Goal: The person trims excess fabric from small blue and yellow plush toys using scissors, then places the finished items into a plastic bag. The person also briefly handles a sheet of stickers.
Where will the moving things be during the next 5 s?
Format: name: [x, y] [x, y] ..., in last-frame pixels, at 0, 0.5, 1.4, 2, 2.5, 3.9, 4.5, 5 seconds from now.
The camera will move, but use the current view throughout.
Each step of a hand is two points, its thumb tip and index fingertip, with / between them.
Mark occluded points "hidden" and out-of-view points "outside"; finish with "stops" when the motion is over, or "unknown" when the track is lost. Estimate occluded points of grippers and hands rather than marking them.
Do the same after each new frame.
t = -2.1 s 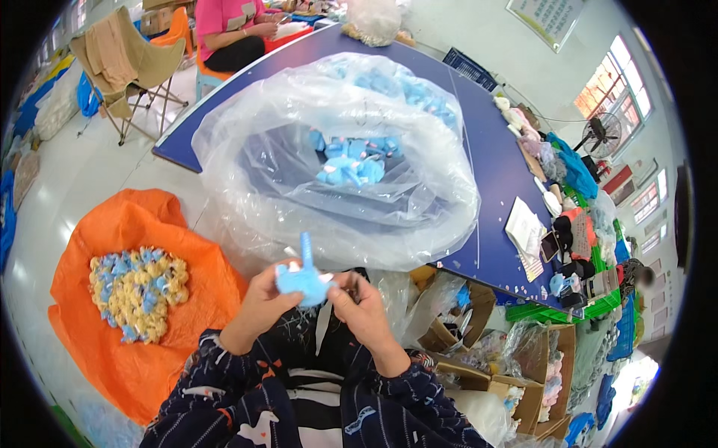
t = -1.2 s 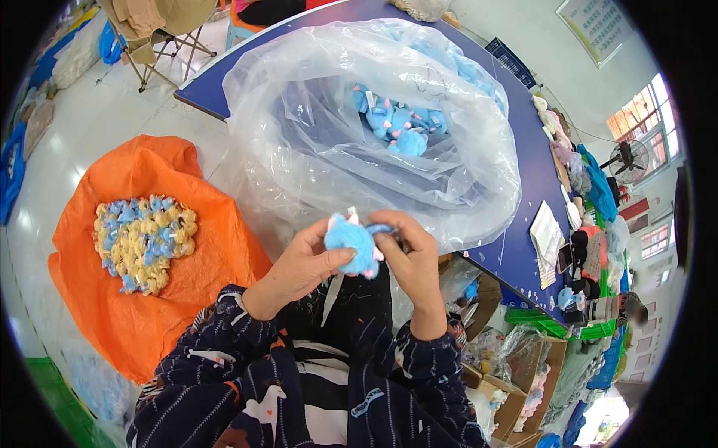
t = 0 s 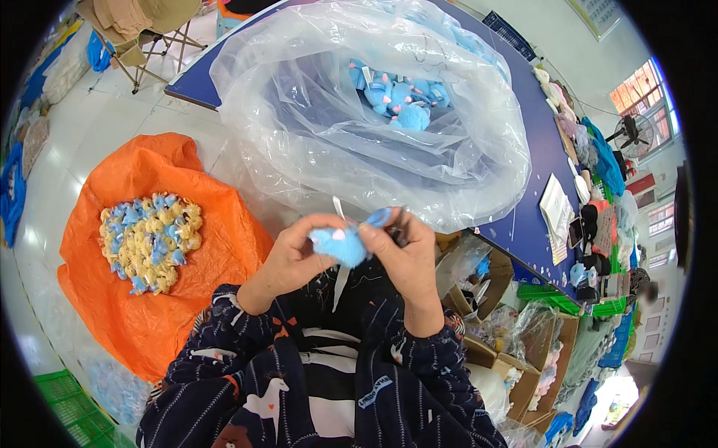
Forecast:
small dark thread snips: [397, 235] [391, 238] [404, 239] [365, 255] [424, 119] [398, 234] [381, 257] [393, 234]
blue plush toy with strap: [340, 244] [336, 233] [349, 229] [320, 232] [125, 195] hidden hidden hidden
blue plush toy with strap: [413, 118] [413, 118] [413, 118] [413, 118] [411, 116] [358, 212] [342, 234] [333, 241]
left hand: [339, 255]/[342, 225] [326, 239]/[332, 208] [334, 232]/[343, 209] [321, 228]/[325, 215] [131, 203]/[151, 177] [350, 224]/[349, 190] [331, 237]/[331, 212] [337, 258]/[342, 223]
right hand: [364, 229]/[368, 229] [362, 233]/[362, 228] [371, 240]/[373, 231] [344, 248]/[352, 241] [412, 118]/[426, 110] [367, 233]/[393, 190] [351, 251]/[366, 231] [358, 241]/[360, 234]

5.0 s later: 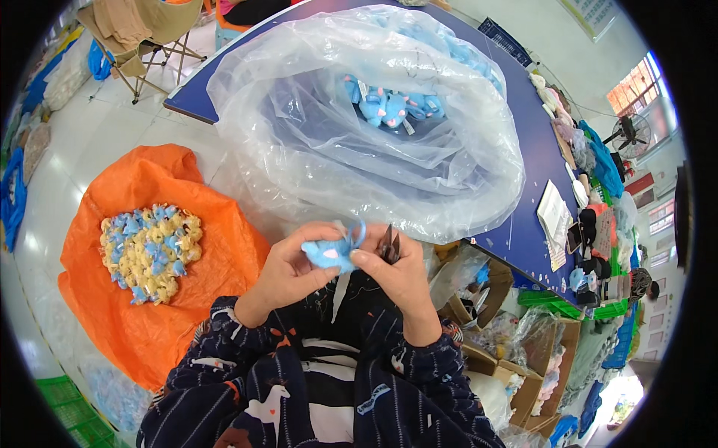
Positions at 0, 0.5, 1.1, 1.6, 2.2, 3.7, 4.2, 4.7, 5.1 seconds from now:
small dark thread snips: [388, 246] [366, 272] [391, 242] [388, 221] [400, 111] [354, 248] [410, 122] [418, 238] [384, 278]
blue plush toy with strap: [330, 254] [331, 257] [330, 265] [277, 252] hidden hidden hidden hidden hidden
blue plush toy with strap: [372, 109] [372, 109] [372, 109] [372, 109] [381, 112] [304, 274] [256, 263] [218, 253] [218, 253]
blue plush toy with strap: [395, 111] [395, 111] [395, 111] [395, 111] [395, 111] [395, 111] [389, 114] [362, 244] [347, 253]
left hand: [334, 271]/[338, 237] [337, 271]/[343, 235] [336, 276]/[334, 259] [287, 267]/[272, 229] [282, 241]/[295, 221] [308, 285]/[320, 256] [237, 251]/[231, 217] [330, 244]/[341, 217] [348, 270]/[347, 234]
right hand: [354, 255]/[356, 247] [343, 260]/[350, 236] [366, 238]/[356, 241] [361, 220]/[359, 224] [384, 109]/[393, 109] [335, 247]/[336, 246] [404, 123]/[409, 123] [391, 237]/[393, 214] [356, 270]/[369, 247]

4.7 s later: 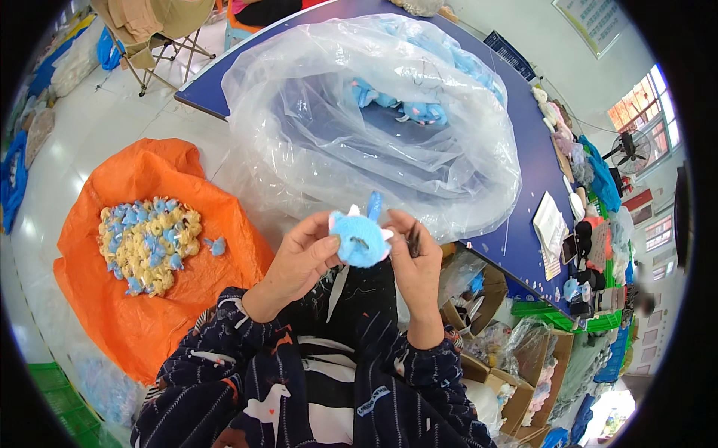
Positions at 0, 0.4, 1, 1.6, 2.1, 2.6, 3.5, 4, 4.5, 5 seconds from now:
small dark thread snips: [414, 239] [380, 275] [352, 267] [384, 235] [414, 204] [391, 256] [380, 242] [385, 215] [420, 138] [388, 238]
blue plush toy with strap: [360, 240] [347, 248] [318, 249] hidden hidden hidden hidden hidden hidden hidden
blue plush toy with strap: hidden hidden hidden hidden [370, 182] [334, 253] [330, 257] [288, 226] hidden hidden
blue plush toy with strap: hidden hidden hidden hidden [389, 126] [389, 126] [389, 126] [389, 126] [386, 126] [330, 217]
left hand: [330, 240]/[341, 215] [346, 266]/[346, 232] [330, 251]/[328, 237] [252, 237]/[250, 209] [342, 225]/[336, 176] [341, 262]/[349, 235] [338, 270]/[322, 236] [278, 233]/[276, 198] [293, 230]/[302, 202] [326, 225]/[324, 194]
right hand: [388, 236]/[391, 214] [353, 267]/[367, 244] [330, 265]/[340, 246] [418, 125]/[424, 122] [387, 205]/[386, 209] [366, 260]/[370, 232] [344, 240]/[351, 238] [360, 205]/[363, 209] [407, 134]/[406, 129] [355, 240]/[362, 218]

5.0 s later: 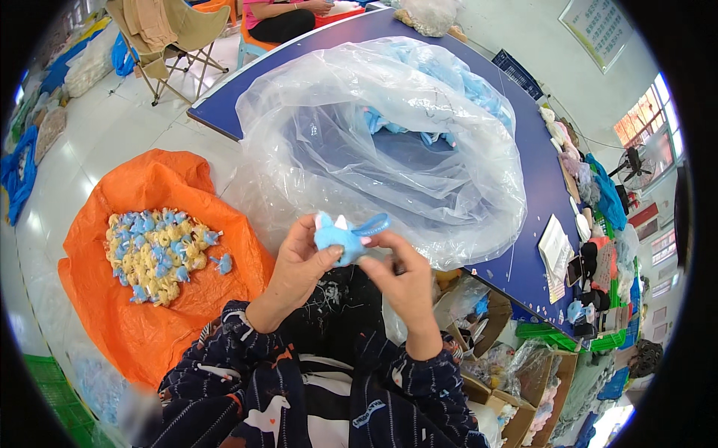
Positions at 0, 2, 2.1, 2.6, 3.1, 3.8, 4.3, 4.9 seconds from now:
small dark thread snips: [395, 264] [425, 262] [389, 271] [383, 273] [374, 247] [418, 168] [440, 253] [392, 292]
blue plush toy with strap: [339, 242] [338, 248] [348, 248] [337, 257] [304, 254] hidden hidden hidden
blue plush toy with strap: hidden hidden hidden hidden hidden [425, 152] [386, 270] [363, 267]
left hand: [335, 250]/[334, 219] [339, 253]/[342, 222] [343, 255]/[343, 221] [323, 247]/[336, 236] [288, 244]/[294, 236] [307, 274]/[313, 257] [360, 280]/[369, 235] [362, 284]/[357, 249]
right hand: [363, 265]/[371, 244] [386, 257]/[397, 240] [369, 269]/[378, 249] [360, 262]/[367, 254] [361, 237]/[365, 232] [412, 168]/[417, 164] [422, 254]/[411, 256] [368, 282]/[383, 259]

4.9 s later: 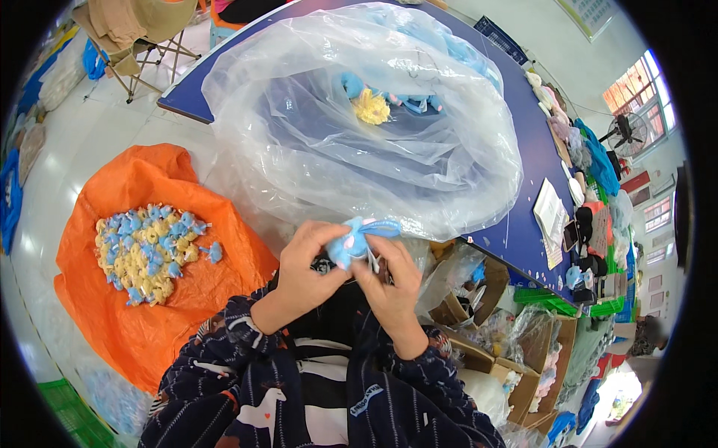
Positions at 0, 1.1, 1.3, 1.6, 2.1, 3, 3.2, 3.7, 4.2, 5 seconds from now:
small dark thread snips: [384, 270] [356, 275] [352, 273] [356, 254] [366, 108] [342, 271] [347, 281] [331, 292] [336, 295] [349, 315]
blue plush toy with strap: [350, 245] [318, 256] [315, 256] [273, 251] hidden hidden hidden hidden hidden hidden
yellow plush toy with strap: [371, 108] [371, 108] [371, 108] [371, 108] [359, 108] [292, 248] [303, 255] [293, 272] [299, 271] [321, 295]
left hand: [352, 263]/[342, 227] [323, 270]/[321, 235] [321, 267]/[316, 238] [271, 250]/[274, 237] [169, 227]/[191, 207] [271, 238]/[281, 214] [284, 248]/[292, 222] [284, 274]/[291, 244] [284, 273]/[290, 242] [319, 297]/[329, 270]
right hand: [358, 261]/[371, 236] [333, 270]/[339, 248] [330, 270]/[336, 251] [333, 243]/[341, 236] [360, 108]/[369, 102] [327, 280]/[348, 259] [331, 286]/[352, 268] [314, 301]/[332, 276] [319, 307]/[338, 280] [334, 324]/[345, 304]

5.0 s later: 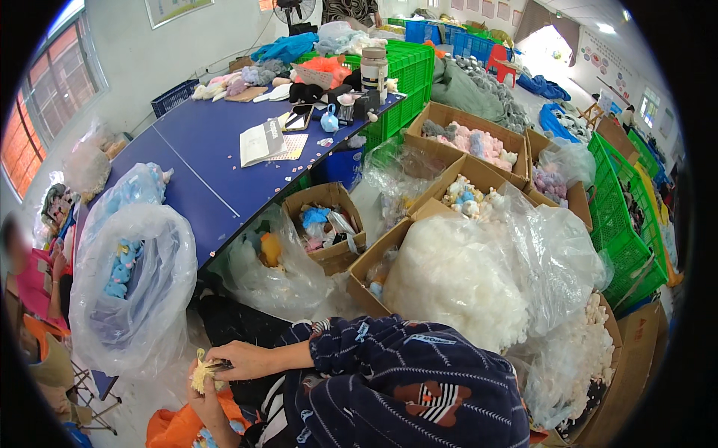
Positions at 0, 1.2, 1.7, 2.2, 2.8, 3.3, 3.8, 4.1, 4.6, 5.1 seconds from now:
small dark thread snips: [220, 365] [232, 365] [234, 365] [239, 365] [239, 365] [238, 368] [240, 371] [238, 370] [237, 369] hidden
yellow plush toy with strap: [203, 374] [213, 373] [216, 374] [217, 372] [219, 374] [218, 377] [220, 381] [219, 379] [218, 379] [201, 379]
left hand: [205, 376]/[197, 361] [217, 373]/[206, 354] [221, 379]/[208, 363] [222, 379]/[208, 364] [220, 379]/[213, 365] [226, 380]/[212, 365] [231, 382]/[216, 367] [226, 381]/[213, 365] [225, 380]/[208, 361] [201, 376]/[189, 364]
right hand: [219, 377]/[211, 364] [235, 378]/[218, 358] [235, 378]/[222, 361] [238, 380]/[225, 361] [241, 380]/[225, 362] [240, 381]/[224, 364] [242, 382]/[226, 365] [240, 382]/[225, 365] [239, 383]/[225, 366] [311, 231]/[310, 224]

